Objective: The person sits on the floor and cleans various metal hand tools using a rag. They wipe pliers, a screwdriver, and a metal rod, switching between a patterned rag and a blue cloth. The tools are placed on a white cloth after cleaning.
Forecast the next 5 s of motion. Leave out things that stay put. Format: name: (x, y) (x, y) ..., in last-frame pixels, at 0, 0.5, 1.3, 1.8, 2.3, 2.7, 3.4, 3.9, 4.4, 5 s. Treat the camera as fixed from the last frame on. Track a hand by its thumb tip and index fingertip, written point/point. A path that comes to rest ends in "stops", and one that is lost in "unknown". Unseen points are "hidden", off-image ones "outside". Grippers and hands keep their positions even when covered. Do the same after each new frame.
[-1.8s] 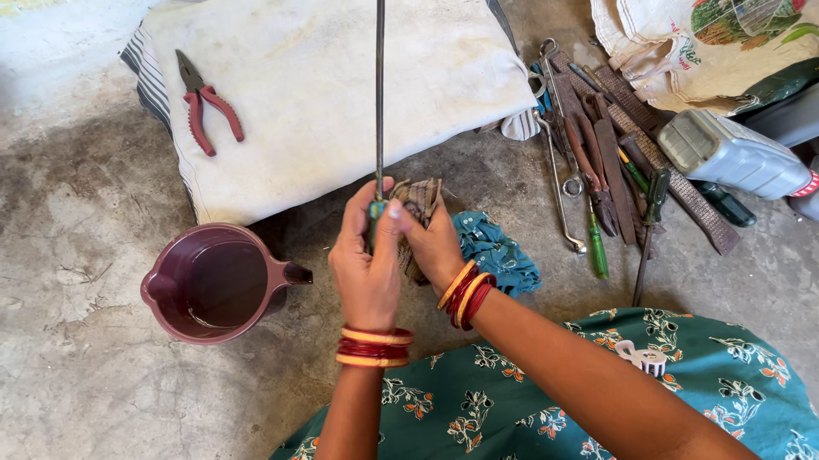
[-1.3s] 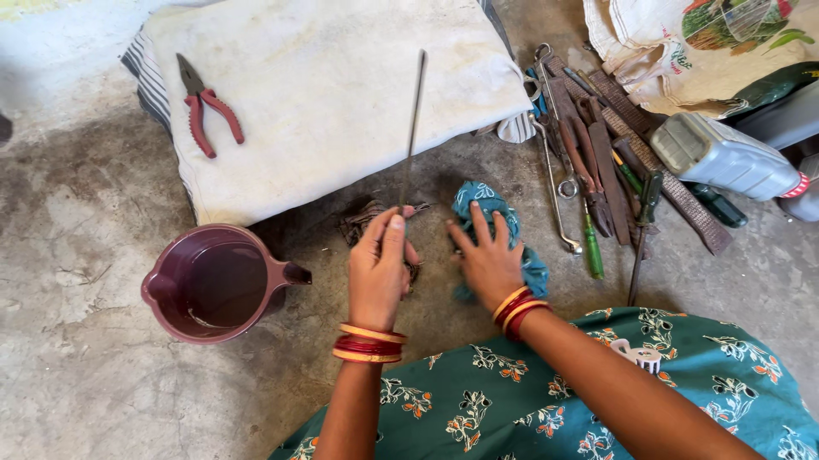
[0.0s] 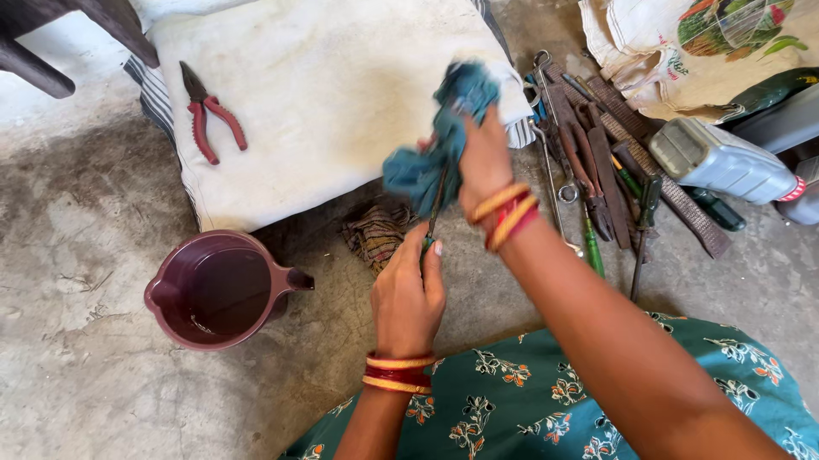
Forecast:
long screwdriver with green handle: (439, 194) (463, 190) (428, 167) (429, 164) (454, 230) (446, 249) (443, 267) (447, 260) (445, 256) (439, 260)
blue cloth: (443, 138) (484, 107) (420, 144) (422, 189) (540, 174) (458, 257) (474, 219) (451, 255) (432, 252) (424, 261)
left hand: (436, 244)/(425, 223) (442, 251)/(437, 239) (421, 223)/(421, 218) (412, 233)/(412, 235) (450, 261)/(438, 253) (435, 283)/(427, 270) (437, 298)/(428, 281) (443, 294)/(432, 276) (436, 299)/(427, 281) (429, 296)/(423, 277)
right hand: (454, 117)/(453, 105) (504, 79)/(507, 67) (427, 101)/(415, 101) (420, 185)/(416, 169) (546, 152)/(566, 145) (436, 253)/(434, 230) (499, 194)/(500, 198) (453, 244)/(464, 234) (428, 262)/(439, 246) (423, 266)/(439, 250)

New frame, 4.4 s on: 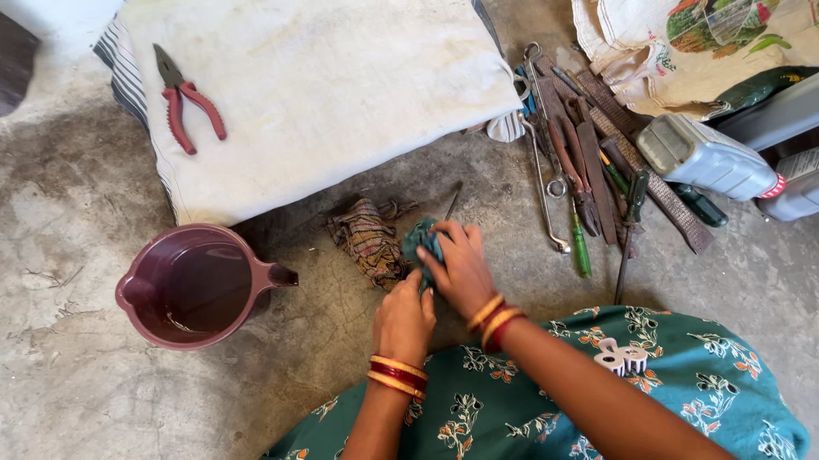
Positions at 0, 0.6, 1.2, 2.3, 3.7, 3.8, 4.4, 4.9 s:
long screwdriver with green handle: (436, 249) (430, 253) (424, 246) (437, 241) (432, 255) (430, 249) (456, 232) (439, 260)
blue cloth: (425, 245) (419, 253) (437, 209) (464, 191) (445, 209) (426, 247) (452, 237) (439, 254)
left hand: (427, 292)/(417, 274) (420, 289)/(413, 269) (415, 271)/(406, 252) (421, 286)/(419, 260) (418, 280)/(410, 269) (419, 279)/(409, 267) (445, 265)/(433, 248) (429, 292)/(420, 283)
right hand: (420, 255)/(431, 239) (414, 258)/(430, 242) (426, 217)/(446, 203) (455, 188)/(472, 179) (436, 217)/(455, 203) (420, 251)/(438, 234) (438, 230)/(463, 215) (431, 258)/(450, 242)

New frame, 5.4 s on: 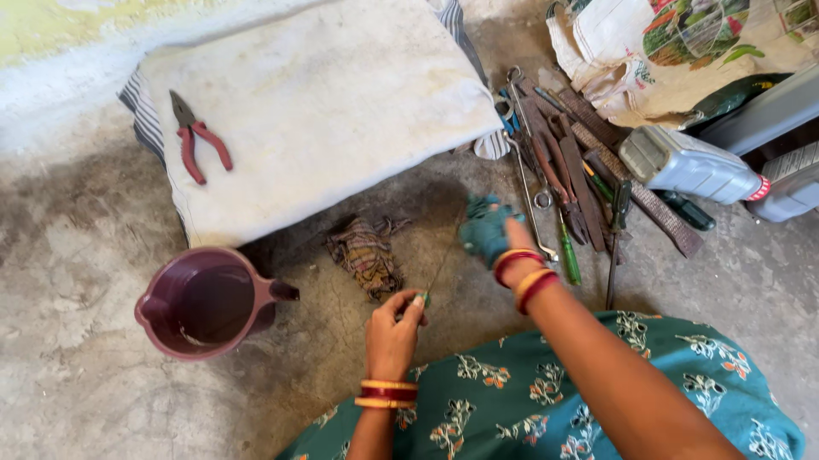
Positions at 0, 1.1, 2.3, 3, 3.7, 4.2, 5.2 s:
long screwdriver with green handle: (439, 266) (415, 305) (426, 279) (429, 272) (420, 277) (420, 272) (428, 269)
blue cloth: (488, 230) (449, 263) (446, 233) (452, 214) (440, 247) (445, 237) (460, 222)
left hand: (419, 299)/(422, 296) (412, 279)/(423, 286) (415, 305)/(420, 285) (423, 298)/(413, 281) (399, 312)/(400, 302) (406, 296)/(402, 295) (411, 298)/(414, 284)
right hand: (477, 205)/(465, 211) (443, 250)/(436, 256) (439, 234)/(451, 222) (444, 212)/(456, 198) (432, 247)/(440, 229) (438, 235)/(455, 222) (454, 211)/(468, 199)

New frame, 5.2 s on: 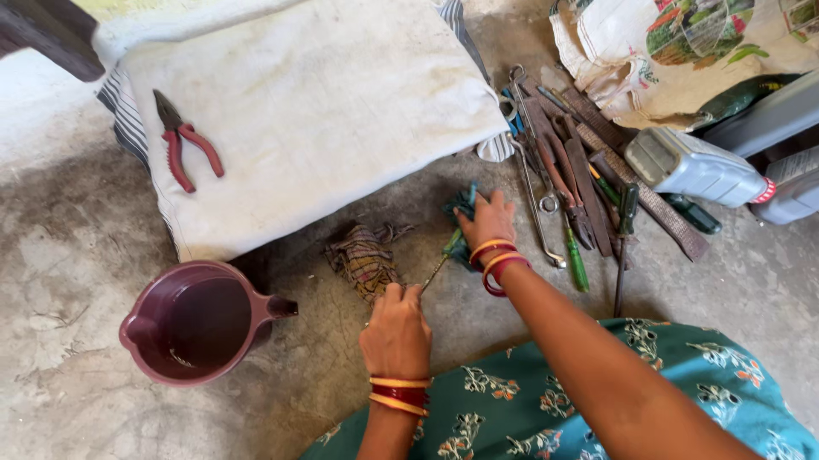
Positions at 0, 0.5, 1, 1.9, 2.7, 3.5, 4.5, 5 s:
long screwdriver with green handle: (431, 275) (430, 278) (424, 287) (438, 274) (413, 250) (258, 163) (197, 112) (193, 116)
blue cloth: (462, 224) (454, 235) (444, 251) (489, 216) (527, 238) (356, 252) (276, 204) (290, 207)
left hand: (414, 305)/(417, 290) (413, 306)/(416, 289) (421, 298)/(414, 296) (419, 301)/(415, 301) (389, 267)/(388, 267) (305, 174)/(266, 164) (228, 165)/(207, 143) (231, 167)/(214, 144)
right hand: (456, 212)/(470, 200) (446, 224)/(459, 216) (431, 238)/(442, 229) (488, 174)/(473, 188) (499, 203)/(480, 197) (331, 236)/(328, 199) (246, 181)/(258, 164) (264, 176)/(263, 167)

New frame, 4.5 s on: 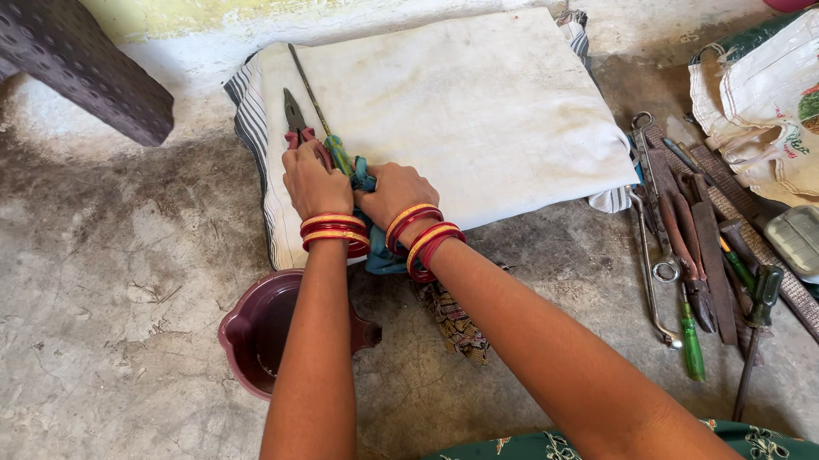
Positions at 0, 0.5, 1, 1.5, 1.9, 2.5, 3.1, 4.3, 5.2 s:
long screwdriver with green handle: (322, 120) (320, 124) (342, 143) stops
blue cloth: (375, 220) (419, 252) (663, 362) outside (781, 297) (793, 295) outside outside outside
rusty brown pliers: (685, 256) (685, 256) (685, 256) (685, 256) (685, 256) (683, 236) (705, 256) (511, 332) (474, 383)
left hand: (332, 172)/(317, 147) (340, 177)/(328, 151) (457, 201)/(446, 183) (636, 239)/(615, 219) (632, 241)/(623, 223) (631, 236)/(619, 224) (619, 230)/(601, 240) (471, 297)/(444, 271) (470, 379)/(443, 314)
right hand: (353, 194)/(364, 177) (378, 195)/(375, 184) (492, 215)/(488, 202) (651, 243)/(649, 237) (647, 246)/(654, 248) (644, 247)/(646, 247) (701, 220)/(684, 232) (516, 299)/(508, 302) (498, 284)/(523, 231)

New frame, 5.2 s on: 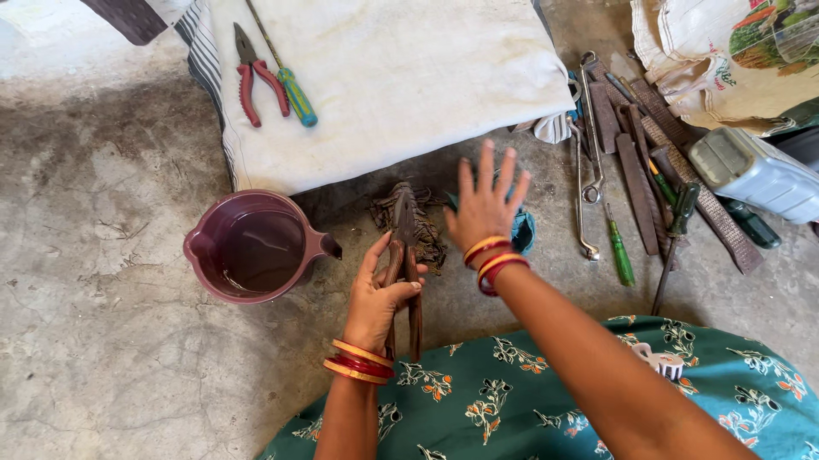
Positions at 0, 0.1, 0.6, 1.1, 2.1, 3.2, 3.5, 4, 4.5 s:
brown patterned rag: (417, 227) (417, 227) (448, 202) (421, 233) (427, 230) (432, 236) (431, 250) (444, 242) (446, 250)
rusty brown pliers: (403, 266) (401, 267) (411, 277) (424, 282) (424, 268) stops
left hand: (414, 285)/(392, 233) (411, 287)/(386, 237) (422, 289)/(416, 255) (432, 284)/(428, 262) (434, 292)/(411, 259) (428, 295)/(411, 266) stops
right hand: (446, 209)/(467, 158) (421, 212)/(430, 169) (460, 216)/(463, 191) (423, 233)/(410, 216) (434, 223)/(430, 218) (430, 219)/(430, 214) (423, 249)/(432, 239) (416, 253)/(421, 220) (432, 247)/(429, 225)

